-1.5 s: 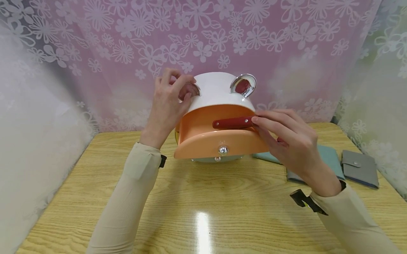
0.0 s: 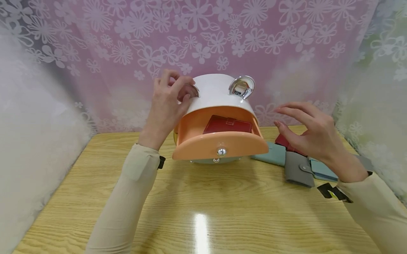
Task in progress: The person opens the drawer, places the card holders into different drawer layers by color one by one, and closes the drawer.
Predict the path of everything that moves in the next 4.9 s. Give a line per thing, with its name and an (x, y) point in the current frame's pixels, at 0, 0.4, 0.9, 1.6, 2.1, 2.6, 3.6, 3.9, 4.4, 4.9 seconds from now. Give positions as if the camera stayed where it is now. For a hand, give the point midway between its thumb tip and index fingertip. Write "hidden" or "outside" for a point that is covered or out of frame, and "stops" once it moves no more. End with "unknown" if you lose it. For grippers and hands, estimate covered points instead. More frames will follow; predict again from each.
red card holder with snap: (289, 144) (289, 144) (289, 144) (289, 144) (289, 144) (289, 140) stops
right hand: (280, 120) (283, 122) (283, 127) (288, 135) (288, 138) (289, 140) (291, 143) (292, 138) stops

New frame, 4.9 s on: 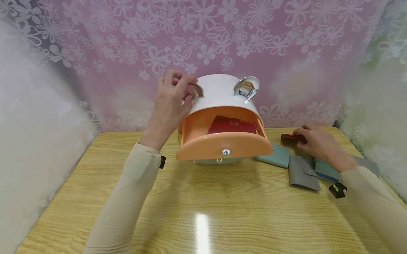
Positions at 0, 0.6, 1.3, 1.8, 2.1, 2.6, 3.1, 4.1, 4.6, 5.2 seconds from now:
red card holder with snap: (294, 138) (294, 137) (293, 135) (294, 133) (294, 132) (293, 130) (293, 129) (294, 127) stops
right hand: (299, 140) (300, 140) (302, 139) (303, 138) (303, 137) (304, 135) (304, 135) (305, 132) stops

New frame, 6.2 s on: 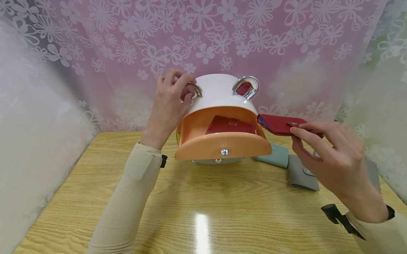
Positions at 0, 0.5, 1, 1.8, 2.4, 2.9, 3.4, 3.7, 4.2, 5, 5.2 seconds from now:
red card holder with snap: (286, 126) (277, 126) (265, 124) (244, 122) (232, 120) (228, 123) (230, 126) stops
right hand: (297, 135) (288, 135) (276, 132) (259, 125) (246, 120) (240, 127) (241, 126) (241, 141) (229, 160) stops

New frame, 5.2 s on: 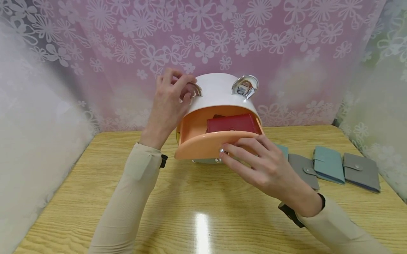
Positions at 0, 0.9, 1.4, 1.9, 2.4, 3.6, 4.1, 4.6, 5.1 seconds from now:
orange drawer: (223, 139) (221, 136) (221, 134) (220, 131) (220, 129) (219, 124) (219, 122) stops
right hand: (228, 158) (226, 152) (226, 148) (225, 144) (224, 142) (223, 136) (224, 131) stops

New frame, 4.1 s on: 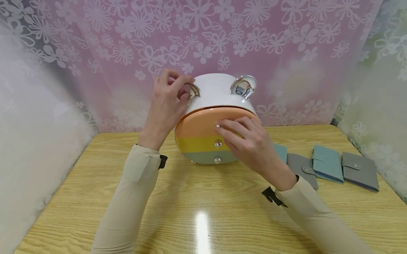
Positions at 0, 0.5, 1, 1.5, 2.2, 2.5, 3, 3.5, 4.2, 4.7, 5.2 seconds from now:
right hand: (222, 132) (222, 130) (221, 130) (222, 144) (219, 147) (219, 147) (218, 148) (219, 150) (219, 153) (219, 155) (219, 157)

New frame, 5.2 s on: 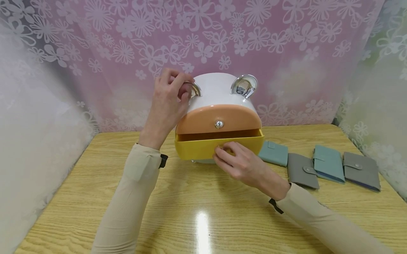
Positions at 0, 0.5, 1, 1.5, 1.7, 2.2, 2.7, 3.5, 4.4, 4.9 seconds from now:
yellow drawer: (219, 147) (219, 148) (220, 149) (220, 151) (220, 151) (220, 153) (221, 155) (222, 157) stops
right hand: (220, 157) (220, 160) (220, 162) (221, 165) (221, 166) (221, 170) (223, 173) (225, 177) (225, 182) (228, 179)

